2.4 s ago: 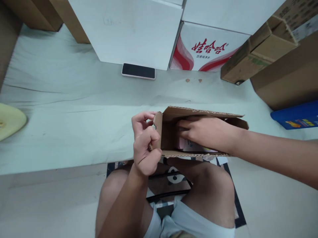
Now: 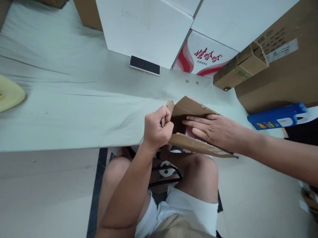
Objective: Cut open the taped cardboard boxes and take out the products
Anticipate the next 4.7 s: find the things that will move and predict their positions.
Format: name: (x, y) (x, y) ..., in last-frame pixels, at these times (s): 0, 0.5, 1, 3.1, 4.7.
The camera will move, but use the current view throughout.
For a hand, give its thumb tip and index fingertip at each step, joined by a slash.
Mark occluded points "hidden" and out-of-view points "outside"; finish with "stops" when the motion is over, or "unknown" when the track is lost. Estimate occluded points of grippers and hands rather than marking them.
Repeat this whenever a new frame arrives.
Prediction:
open brown cardboard box: (197, 128) (194, 121) (126, 85) (129, 83) (129, 83)
pink product box: (194, 134) (200, 118) (236, 94) (189, 98) (226, 72)
left hand: (168, 125)/(164, 125) (161, 120)/(157, 122) (99, 106)/(95, 114) (229, 133)/(221, 110) (175, 126)/(173, 117)
right hand: (198, 133)/(188, 132) (216, 114)/(191, 118) (238, 112)/(263, 71) (224, 132)/(223, 114) (220, 90)/(222, 89)

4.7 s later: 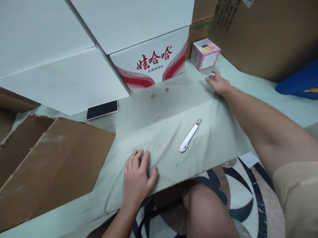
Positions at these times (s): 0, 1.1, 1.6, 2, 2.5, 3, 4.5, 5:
open brown cardboard box: (52, 165) (81, 148) (154, 96) (193, 74) (228, 53) (222, 52) stops
taped brown cardboard box: (16, 100) (16, 100) (16, 100) (16, 100) (16, 100) (16, 100) (19, 109) (75, 142)
left hand: (152, 166)/(149, 153) (158, 180)/(161, 180) (163, 189)/(169, 188) (166, 183)/(168, 188) (166, 173)/(164, 183) (165, 174)/(162, 183) (57, 187)/(45, 204) outside/(3, 210)
right hand: (205, 79)/(209, 75) (84, 132)/(81, 128) (182, 119)/(178, 111) unknown

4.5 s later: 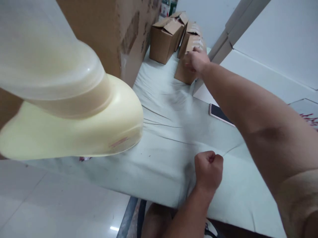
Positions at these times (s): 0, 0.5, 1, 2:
taped brown cardboard box: (188, 61) (218, 125) (257, 175) outside
left hand: (218, 159)/(210, 168) (177, 140)/(176, 145) (257, 180)/(244, 146) outside/(306, 172)
right hand: (187, 56)/(187, 53) (281, 151)/(271, 142) (294, 197)/(300, 181) (295, 192)/(287, 186)

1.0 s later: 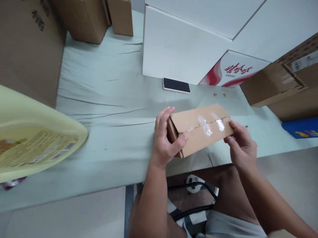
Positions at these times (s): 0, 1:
taped brown cardboard box: (200, 130) (267, 125)
left hand: (187, 134)/(175, 110) (237, 129)/(225, 114)
right hand: (225, 135)/(227, 122) (235, 131)/(232, 129)

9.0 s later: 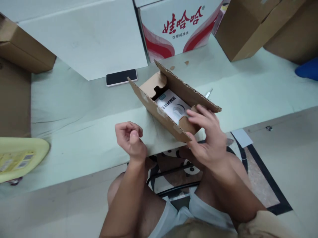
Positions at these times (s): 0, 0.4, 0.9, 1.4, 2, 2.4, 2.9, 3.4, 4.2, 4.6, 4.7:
taped brown cardboard box: (173, 104) (162, 130) (168, 138) (171, 133) (167, 135) (168, 135) (166, 135) (166, 130) (165, 131) (118, 108) (100, 106)
white and teal product box: (172, 106) (164, 129) (168, 138) (163, 140) (155, 135) (150, 132) (167, 139) (181, 132) (178, 127) (170, 117) (169, 116)
left hand: (135, 128)/(132, 131) (102, 123)/(113, 123) (110, 136)/(128, 146) (110, 143)/(121, 145) (118, 140)/(122, 145) (119, 140)/(122, 145) (120, 141)/(121, 145) (121, 139)/(121, 144) (122, 143)/(119, 146) (75, 143)/(77, 151) (61, 140)/(68, 149)
right hand: (187, 133)/(185, 126) (193, 147)/(180, 147) (206, 150)/(195, 153) (210, 151)/(203, 145) (157, 165)/(144, 149) (150, 152)/(134, 146) (153, 157)/(154, 147) (169, 150)/(162, 145) (183, 147)/(154, 150) unknown

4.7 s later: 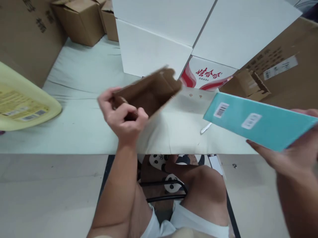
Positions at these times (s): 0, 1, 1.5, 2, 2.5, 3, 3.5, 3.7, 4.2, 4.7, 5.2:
taped brown cardboard box: (147, 97) (121, 88) stops
white and teal product box: (197, 123) (185, 114) (225, 75) (247, 58) (244, 125) (243, 119) (240, 114) (239, 112) (245, 112) (243, 109) (240, 104)
left hand: (140, 108)/(135, 116) (182, 126)/(173, 111) unknown

